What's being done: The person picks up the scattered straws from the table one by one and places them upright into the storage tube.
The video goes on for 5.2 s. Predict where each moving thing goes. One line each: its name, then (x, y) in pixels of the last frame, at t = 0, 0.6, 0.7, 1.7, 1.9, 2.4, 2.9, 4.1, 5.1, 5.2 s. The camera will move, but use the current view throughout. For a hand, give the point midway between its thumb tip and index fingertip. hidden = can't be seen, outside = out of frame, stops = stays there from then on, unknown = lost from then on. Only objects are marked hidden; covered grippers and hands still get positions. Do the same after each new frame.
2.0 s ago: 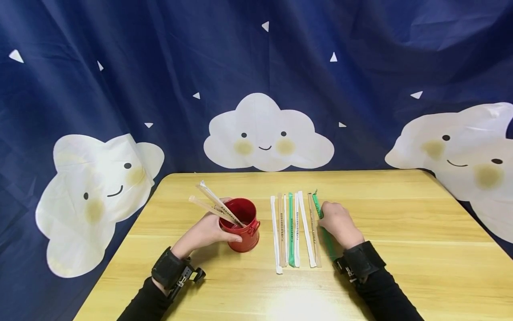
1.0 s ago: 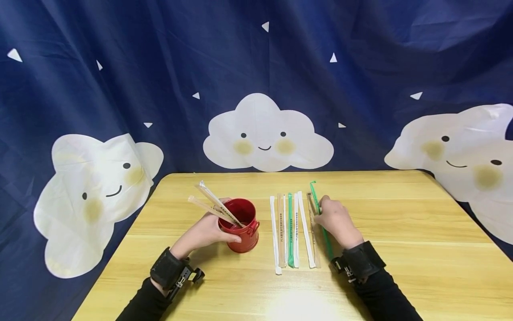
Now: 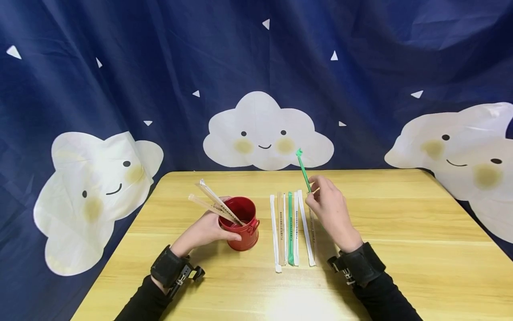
green wrapped straw: (309, 187) (304, 180) (302, 180) (277, 187) (265, 185) (227, 201) (216, 212) stops
right hand: (312, 189) (306, 186) (305, 186) (276, 199) (265, 198) (231, 208) (222, 219) (235, 217) (309, 213) (311, 216)

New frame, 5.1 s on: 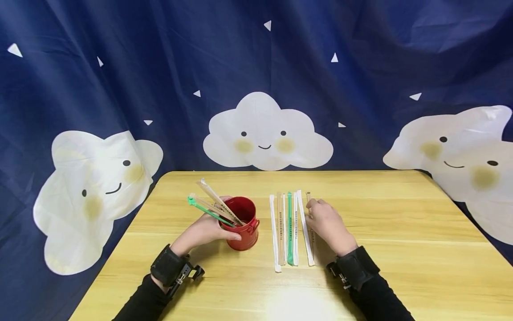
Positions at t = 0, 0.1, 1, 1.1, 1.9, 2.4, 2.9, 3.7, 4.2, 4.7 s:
brown paper-wrapped straw: (313, 227) (313, 227) (316, 226) (316, 225) (313, 207) (308, 194) (307, 187) (293, 186) (260, 186) (227, 201)
right hand: (309, 213) (310, 216) (317, 227) (317, 227) (315, 208) (311, 198) (311, 191) (295, 191) (263, 193) (231, 204)

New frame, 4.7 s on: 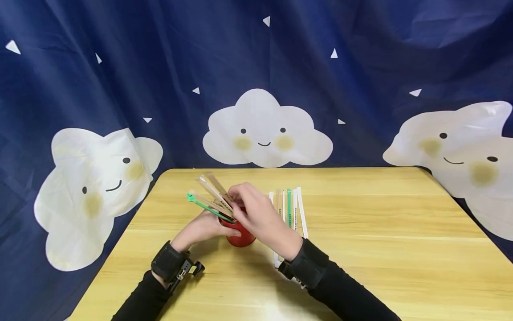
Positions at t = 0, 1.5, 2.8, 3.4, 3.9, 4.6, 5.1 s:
white paper-wrapped straw: (304, 223) (304, 223) (304, 223) (305, 224) (307, 224) (307, 222) (304, 212)
right hand: (231, 201) (230, 208) (296, 198) (304, 222) (306, 219) (305, 221) (304, 209)

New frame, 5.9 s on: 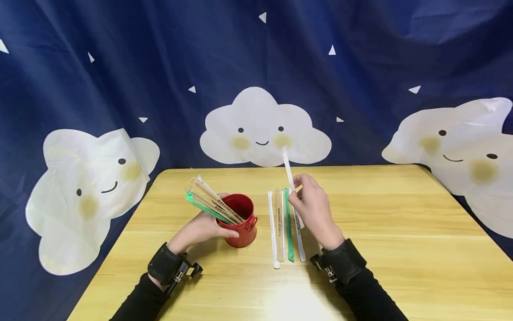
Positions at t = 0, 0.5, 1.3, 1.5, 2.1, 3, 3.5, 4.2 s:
white paper-wrapped straw: (293, 188) (289, 186) (269, 182) (257, 179) (234, 190) (221, 203) (215, 213) (211, 214)
right hand: (294, 188) (290, 187) (271, 189) (260, 189) (237, 191) (230, 210) (227, 214) (272, 191)

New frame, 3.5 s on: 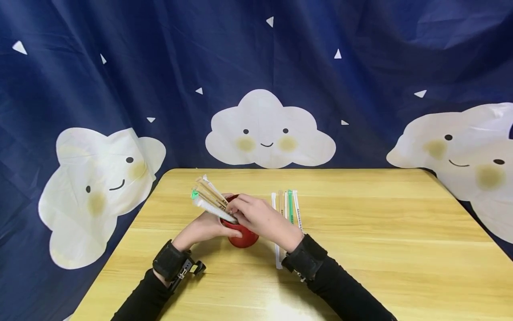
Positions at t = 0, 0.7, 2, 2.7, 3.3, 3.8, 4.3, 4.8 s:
white wrapped straw with printed text: (299, 225) (299, 225) (300, 225) (302, 225) (303, 225) (300, 219) (301, 208) (296, 184)
right hand: (231, 213) (276, 192) (300, 217) (302, 219) (302, 217) (299, 210) (301, 199) (299, 184)

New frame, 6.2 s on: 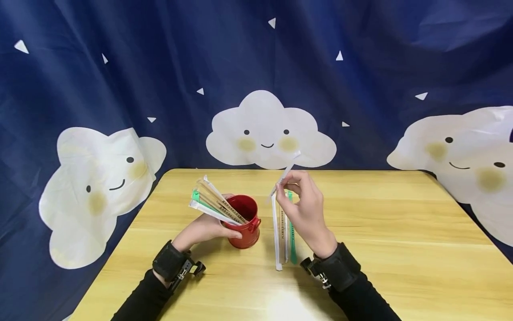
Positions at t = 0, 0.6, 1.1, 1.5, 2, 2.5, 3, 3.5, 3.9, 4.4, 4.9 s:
white wrapped straw with printed text: (284, 176) (242, 193) (226, 201) (226, 203) (218, 211) (215, 219) stops
right hand: (283, 184) (245, 198) (235, 209) (234, 211) (233, 209) (245, 203) (280, 194) (295, 207) (292, 219) stops

